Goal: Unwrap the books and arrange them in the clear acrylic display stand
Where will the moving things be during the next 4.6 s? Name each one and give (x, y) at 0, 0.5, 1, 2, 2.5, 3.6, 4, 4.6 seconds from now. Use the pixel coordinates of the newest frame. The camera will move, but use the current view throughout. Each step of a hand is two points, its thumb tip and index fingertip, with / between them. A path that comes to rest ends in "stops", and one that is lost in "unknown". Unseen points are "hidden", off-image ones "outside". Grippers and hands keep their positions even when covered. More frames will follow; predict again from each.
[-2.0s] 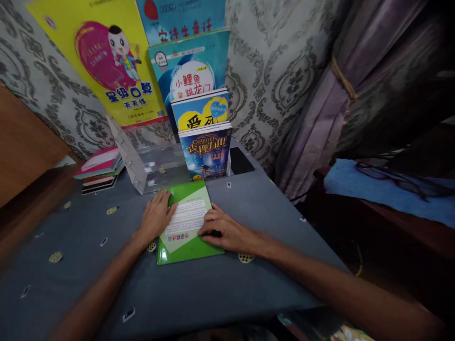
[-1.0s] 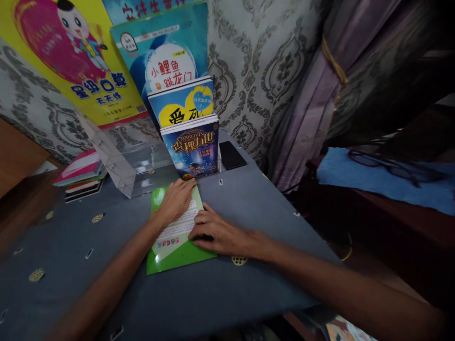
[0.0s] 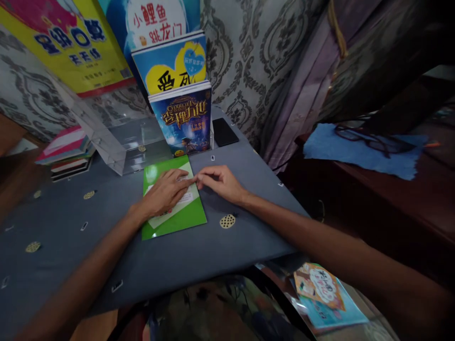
green picture book: (172, 197) (171, 195) (168, 196) (167, 198) (167, 199) (160, 183) (149, 187) (166, 202)
left hand: (187, 188)/(196, 181) (191, 228)/(206, 222) (185, 240)/(201, 223) (137, 255)/(156, 235) (135, 217)/(151, 203) (113, 178)/(118, 195) (103, 167)/(123, 167) (140, 183)/(145, 181)
right hand: (197, 176)/(198, 188) (195, 192)/(192, 198) (207, 227)/(196, 228) (201, 233)/(194, 231) (188, 219)/(185, 214) (183, 203)/(180, 194) (161, 161)/(166, 163) (175, 175)/(180, 179)

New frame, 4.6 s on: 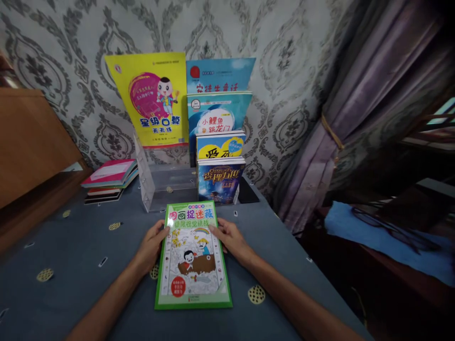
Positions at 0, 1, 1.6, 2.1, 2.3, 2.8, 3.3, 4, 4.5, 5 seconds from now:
green picture book: (193, 253) (191, 246) (177, 205) (175, 206) (176, 205) (176, 204) (175, 204) (152, 177) (147, 112) (156, 127)
left hand: (175, 227)/(173, 224) (173, 230)/(176, 220) (156, 202)/(156, 192) (154, 216)/(155, 204) (154, 216)/(154, 204) (155, 215)/(157, 207) (156, 216)/(155, 203) (137, 186)/(137, 183) (133, 133)/(131, 125) (141, 145)/(141, 140)
right hand: (207, 226)/(207, 229) (210, 230)/(207, 235) (199, 202)/(207, 211) (201, 216)/(194, 210) (201, 216)/(195, 210) (201, 217)/(194, 210) (200, 216)/(193, 212) (183, 187)/(181, 194) (179, 124)/(179, 128) (182, 126)/(181, 129)

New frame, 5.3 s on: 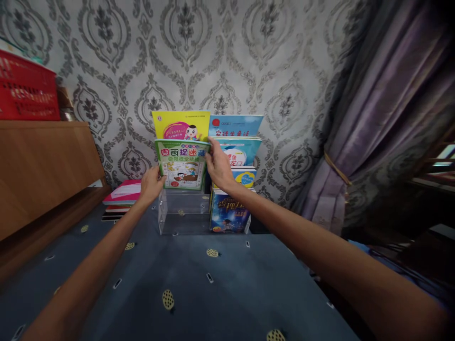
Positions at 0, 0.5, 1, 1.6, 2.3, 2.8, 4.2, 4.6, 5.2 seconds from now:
left hand: (165, 176)/(163, 175) (162, 168)/(161, 168) (162, 167)/(162, 168) (162, 167)/(161, 169) (162, 168)/(161, 171) (162, 171)/(161, 175) (140, 204)/(134, 195) (136, 206)/(135, 200) (138, 208)/(136, 207)
right hand: (208, 155)/(203, 138) (202, 163)/(187, 149) (203, 174)/(188, 166) (196, 176)/(188, 174) (194, 178)/(184, 175) (196, 187)/(184, 186) unknown

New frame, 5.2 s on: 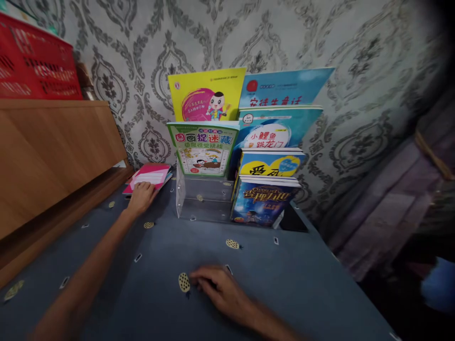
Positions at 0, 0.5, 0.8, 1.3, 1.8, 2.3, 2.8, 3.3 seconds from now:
pink picture book: (148, 178) (147, 182) (145, 193) (147, 216) (161, 248) (170, 259) (213, 272) (211, 271)
left hand: (156, 191)/(154, 189) (145, 196)/(153, 186) (147, 209)/(153, 198) (145, 235)/(154, 223) (173, 251)/(171, 242) (161, 235)/(155, 227) (191, 248)/(189, 246) (181, 145)/(175, 142)
right hand: (197, 279)/(187, 281) (199, 280)/(186, 280) (199, 281)/(186, 282) (198, 281)/(186, 282) (203, 272)/(191, 268) (205, 269)/(192, 265) (212, 264)/(203, 253) (212, 265)/(204, 255)

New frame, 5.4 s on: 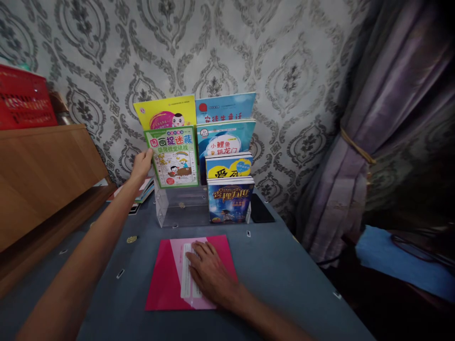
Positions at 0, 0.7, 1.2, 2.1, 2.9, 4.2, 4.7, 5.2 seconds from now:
left hand: (152, 147)/(154, 157) (152, 150)/(154, 158) (154, 152)/(154, 159) (156, 159)/(157, 157) (157, 164)/(157, 163) (182, 250)/(190, 243) (174, 248)/(179, 244) (168, 244)/(167, 249)
right hand: (192, 266)/(186, 260) (192, 266)/(186, 260) (192, 266)/(187, 260) (191, 266)/(187, 259) (190, 266)/(186, 259) (194, 267)/(201, 241) (206, 258)/(209, 239) (210, 256)/(210, 241)

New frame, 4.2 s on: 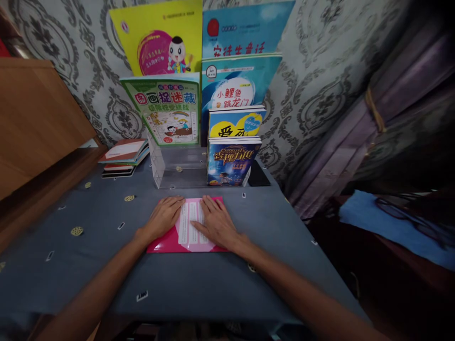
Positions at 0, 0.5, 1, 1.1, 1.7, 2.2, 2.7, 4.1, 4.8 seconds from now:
pink picture book: (190, 224) (192, 224) (190, 224) (189, 226) (193, 239) (197, 236) (195, 234) stops
left hand: (180, 208)/(188, 202) (173, 206)/(178, 203) (167, 202)/(166, 207) (167, 202)/(167, 206) (181, 214)/(181, 203) (208, 212)/(211, 202) (211, 210)/(216, 203) (175, 199)/(176, 203) (177, 200)/(180, 201)
right hand: (192, 221)/(199, 200) (204, 215)/(207, 199) (207, 213)/(208, 201) (208, 213)/(208, 204) (217, 230)/(220, 225) (225, 263)/(224, 254) (219, 230)/(216, 222) (209, 213)/(206, 201) (181, 213)/(182, 197)

